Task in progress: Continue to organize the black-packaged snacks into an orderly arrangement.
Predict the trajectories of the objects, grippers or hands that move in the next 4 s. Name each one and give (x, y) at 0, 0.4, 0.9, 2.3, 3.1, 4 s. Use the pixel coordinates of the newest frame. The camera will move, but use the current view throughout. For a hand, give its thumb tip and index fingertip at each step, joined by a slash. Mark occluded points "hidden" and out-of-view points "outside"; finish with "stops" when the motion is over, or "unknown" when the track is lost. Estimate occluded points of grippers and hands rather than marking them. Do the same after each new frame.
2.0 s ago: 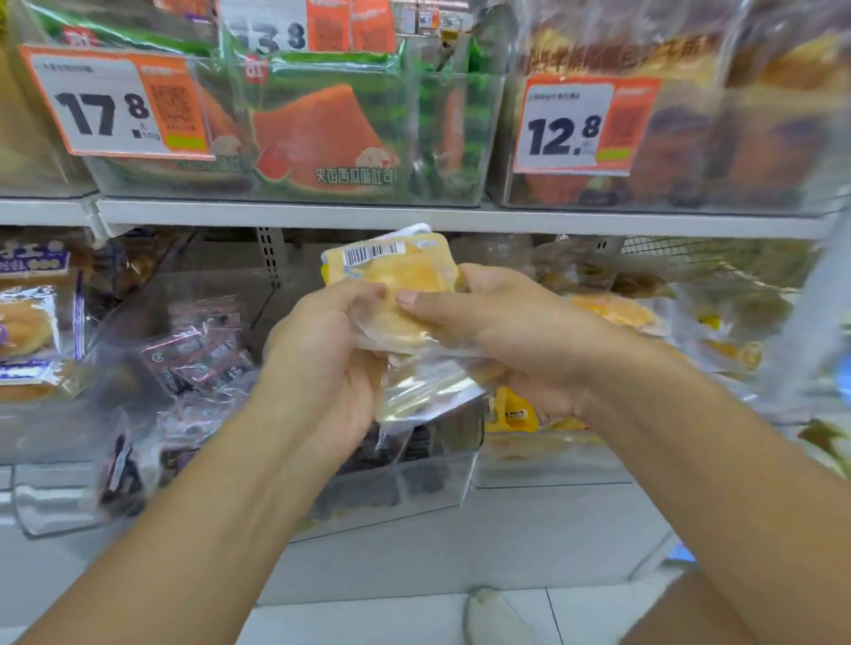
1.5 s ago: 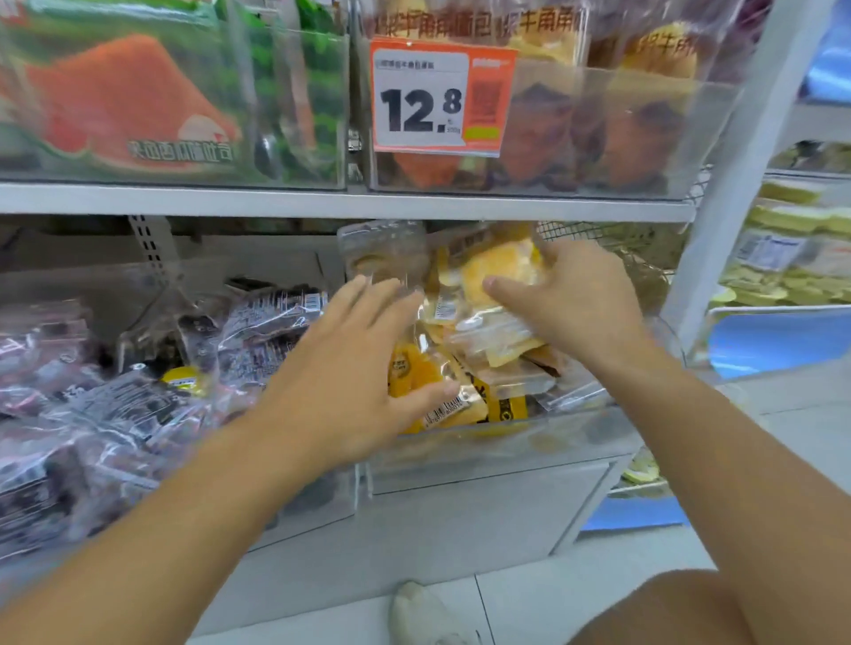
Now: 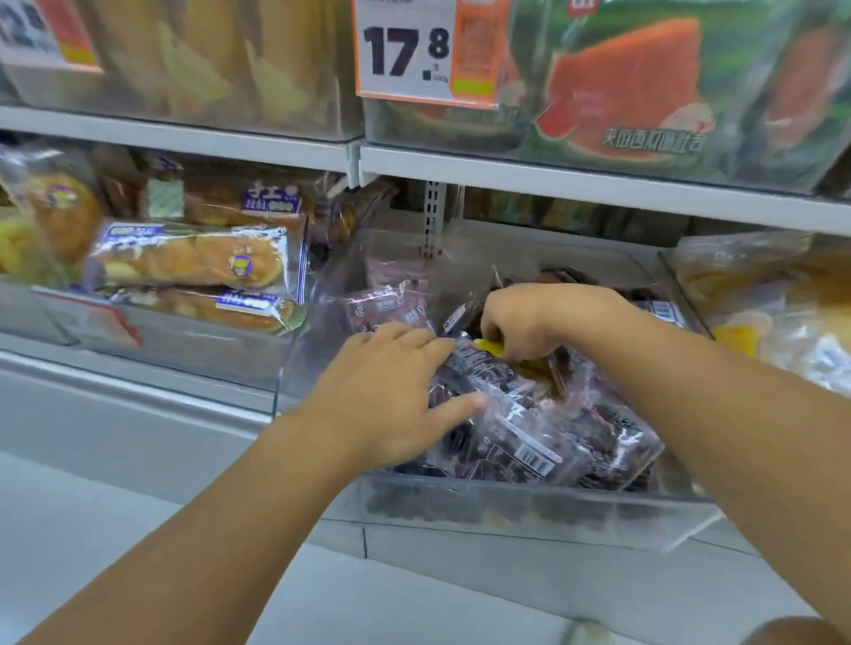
yellow dried mango packet: (516, 359) (502, 306) (589, 284) outside (724, 284) (724, 284)
left hand: (488, 390)/(457, 333) (490, 377)/(431, 299) (583, 294)/(551, 268) (835, 395)/(821, 370) (383, 393)/(355, 323) (402, 487)/(375, 402)
right hand: (514, 340)/(521, 347) (505, 276)/(534, 288) (671, 248)/(638, 244) outside/(765, 360) (384, 414)/(373, 318) (431, 375)/(479, 364)

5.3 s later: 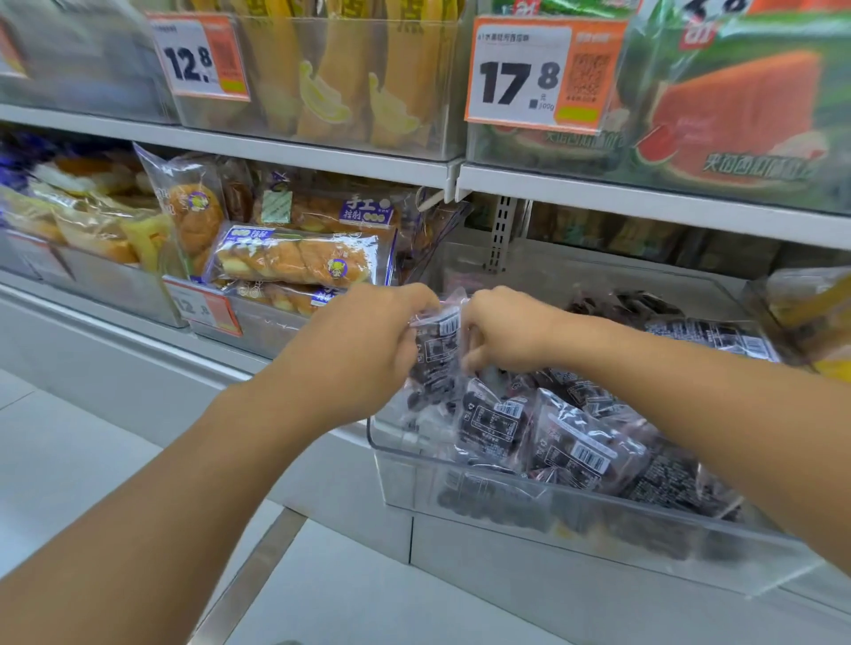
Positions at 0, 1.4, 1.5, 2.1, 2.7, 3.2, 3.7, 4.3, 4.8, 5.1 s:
black bayberry snack packet: (436, 352) (459, 367) (457, 369) (470, 358) (470, 358) (470, 358) hidden hidden hidden hidden
black bayberry snack packet: hidden hidden hidden hidden (529, 349) (538, 286) (468, 359) (459, 364) (465, 361) (450, 368)
left hand: (412, 327)/(440, 306) (456, 383)/(436, 352) (458, 382)/(440, 349) (435, 348)/(443, 301) (417, 349)/(442, 357) (438, 345)/(457, 325) (460, 370)/(440, 345) (454, 372)/(441, 350) (453, 358)/(452, 312) (412, 350)/(435, 336)
right hand: (458, 361)/(483, 360) (469, 329)/(480, 318) (461, 351)/(476, 338) (496, 337)/(510, 308) (524, 321)/(563, 330) (547, 260)/(567, 271) (468, 277)/(497, 324) (465, 342)/(500, 340) (491, 334)/(517, 358) (457, 425)/(494, 409)

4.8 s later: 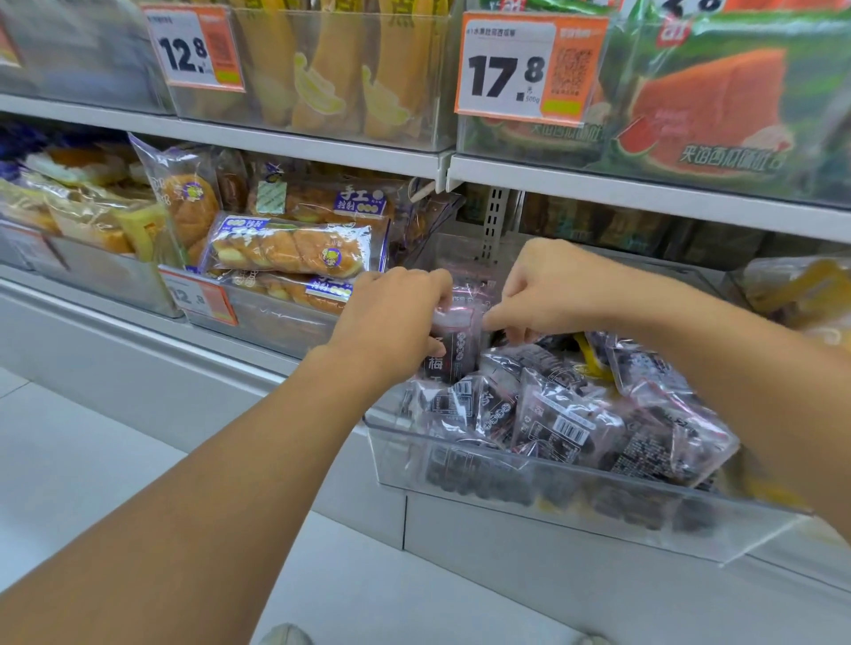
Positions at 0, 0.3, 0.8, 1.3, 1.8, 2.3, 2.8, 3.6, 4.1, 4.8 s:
black bayberry snack packet: (449, 408) (449, 408) (449, 408) (449, 408) (450, 405) (421, 412) (425, 429) stops
black bayberry snack packet: (496, 410) (496, 410) (491, 388) (448, 361) (448, 352) (442, 372) (447, 381) (447, 381) (447, 381) hidden
left hand: (445, 344)/(444, 299) (405, 336)/(427, 321) (409, 345)/(440, 360) (417, 410)/(407, 389) (450, 415)/(434, 382) (434, 389)/(420, 372) (464, 363)/(429, 364) (474, 365)/(444, 285) (428, 338)/(439, 286) (463, 338)/(456, 295)
right hand: (480, 319)/(506, 342) (448, 407)/(483, 392) (463, 414)/(491, 384) (470, 366)/(460, 344) (448, 343)/(459, 339) (440, 441)/(461, 443) (445, 400)/(466, 414) (485, 274)/(490, 291) (474, 266)/(439, 314) (488, 233)/(468, 287)

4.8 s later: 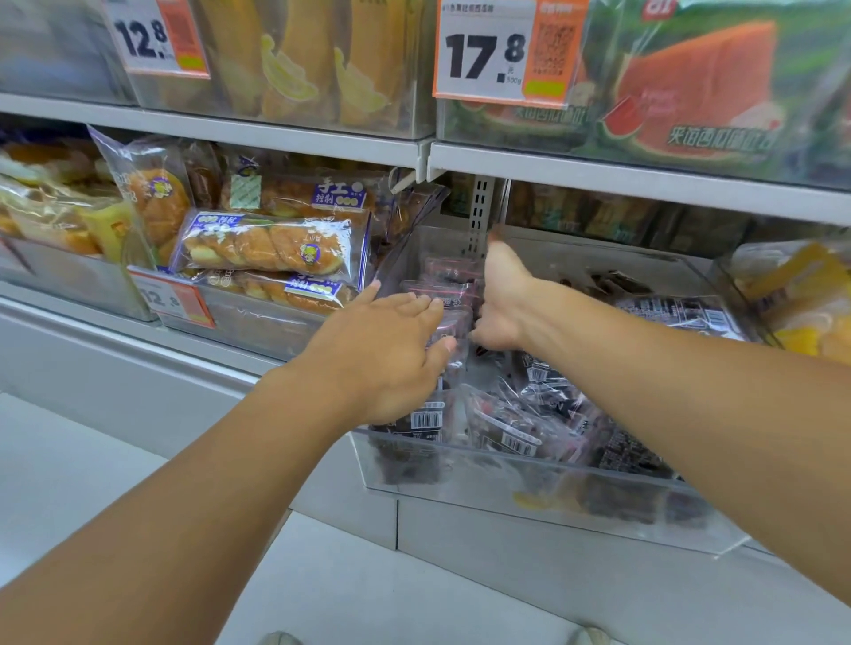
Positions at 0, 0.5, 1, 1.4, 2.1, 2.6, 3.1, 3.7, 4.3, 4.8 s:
black bayberry snack packet: hidden hidden hidden hidden hidden (524, 325) (513, 322) (496, 302) (499, 311) (501, 312)
left hand: (449, 334)/(441, 289) (445, 329)/(443, 287) (448, 330)/(444, 294) (445, 325)/(444, 287) (445, 326)/(434, 296) (456, 304)/(435, 301) (497, 339)/(481, 287) stops
right hand: (473, 224)/(453, 281) (473, 204)/(451, 271) (473, 229)/(448, 293) (470, 233)/(470, 294) (468, 232)/(453, 291) (492, 255)/(490, 260) (517, 318)/(523, 310) (514, 263)/(500, 263) (512, 283)/(535, 274) (532, 314)/(547, 314)

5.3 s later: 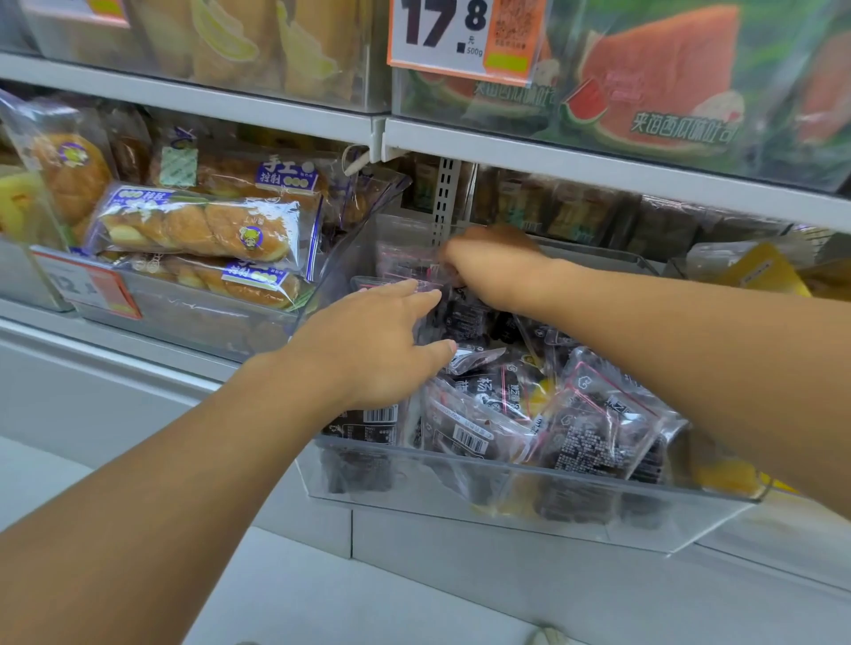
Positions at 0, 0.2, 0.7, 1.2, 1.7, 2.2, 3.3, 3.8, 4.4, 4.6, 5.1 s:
black bayberry snack packet: (475, 359) (475, 359) (457, 329) (464, 311) (448, 291) (446, 297) (457, 303) (457, 303) hidden hidden hidden
black bayberry snack packet: (492, 390) (492, 390) (492, 390) (492, 390) (492, 390) (492, 390) (470, 380) (465, 378) (469, 342) (465, 338) (470, 353)
left hand: (456, 337)/(441, 278) (456, 337)/(442, 277) (448, 343)/(438, 271) (460, 317)/(425, 243) (449, 327)/(406, 272) (449, 328)/(405, 263) (489, 450)/(461, 416) (454, 444)/(420, 427) (462, 330)/(452, 295) (450, 331)/(446, 337) (464, 332)/(454, 301)
right hand: (471, 267)/(460, 275) (466, 267)/(465, 255) (452, 311)/(488, 320) (470, 309)/(509, 303) (455, 293)/(483, 292) (432, 310)/(477, 297) (472, 412)/(487, 377) (477, 414)/(479, 368) (483, 369)/(459, 303) (463, 363)/(451, 310) (485, 344)/(481, 318)

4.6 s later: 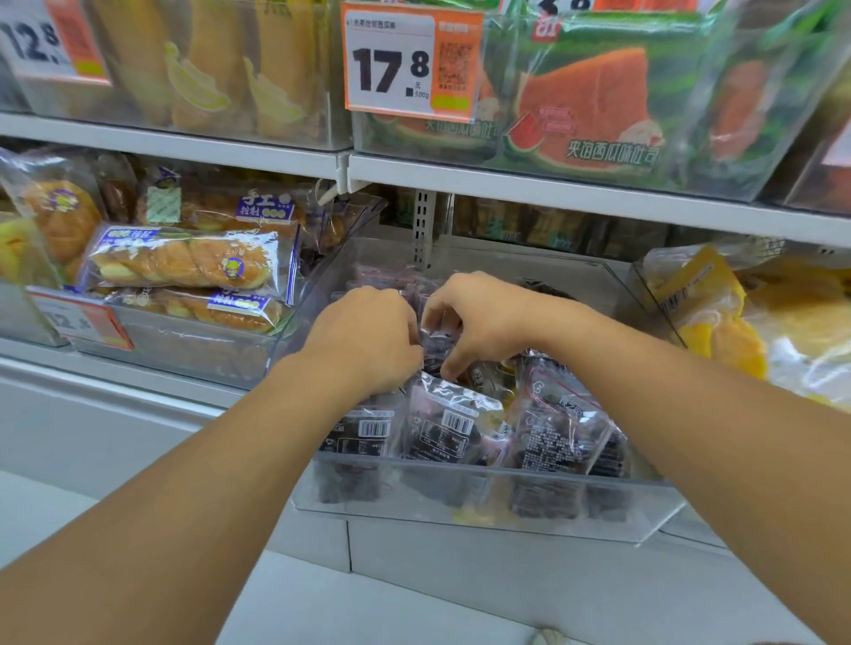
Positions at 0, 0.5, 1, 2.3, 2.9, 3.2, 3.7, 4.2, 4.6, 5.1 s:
black bayberry snack packet: (445, 428) (445, 428) (445, 428) (445, 428) (427, 352) (406, 293) (420, 339) hidden hidden hidden
black bayberry snack packet: (436, 351) (442, 365) (449, 357) (423, 352) (421, 363) (420, 370) hidden hidden hidden hidden
black bayberry snack packet: hidden hidden hidden hidden (448, 447) (448, 447) (467, 381) (427, 363) (436, 363) (435, 378)
left hand: (422, 345)/(419, 351) (435, 345)/(425, 317) (450, 347)/(435, 341) (420, 312)/(408, 295) (444, 358)/(441, 293) (409, 295)/(386, 270) (429, 350)/(439, 337) (422, 308)/(429, 320) (437, 372)/(425, 328) (423, 385)/(430, 343)
right hand: (436, 375)/(424, 325) (458, 355)/(451, 331) (452, 352)/(431, 291) (435, 318)/(457, 314) (422, 344)/(436, 324) (424, 416)/(468, 387) (481, 361)/(493, 348) (450, 363)/(460, 357) (445, 343)/(471, 344) (535, 461)/(511, 367)

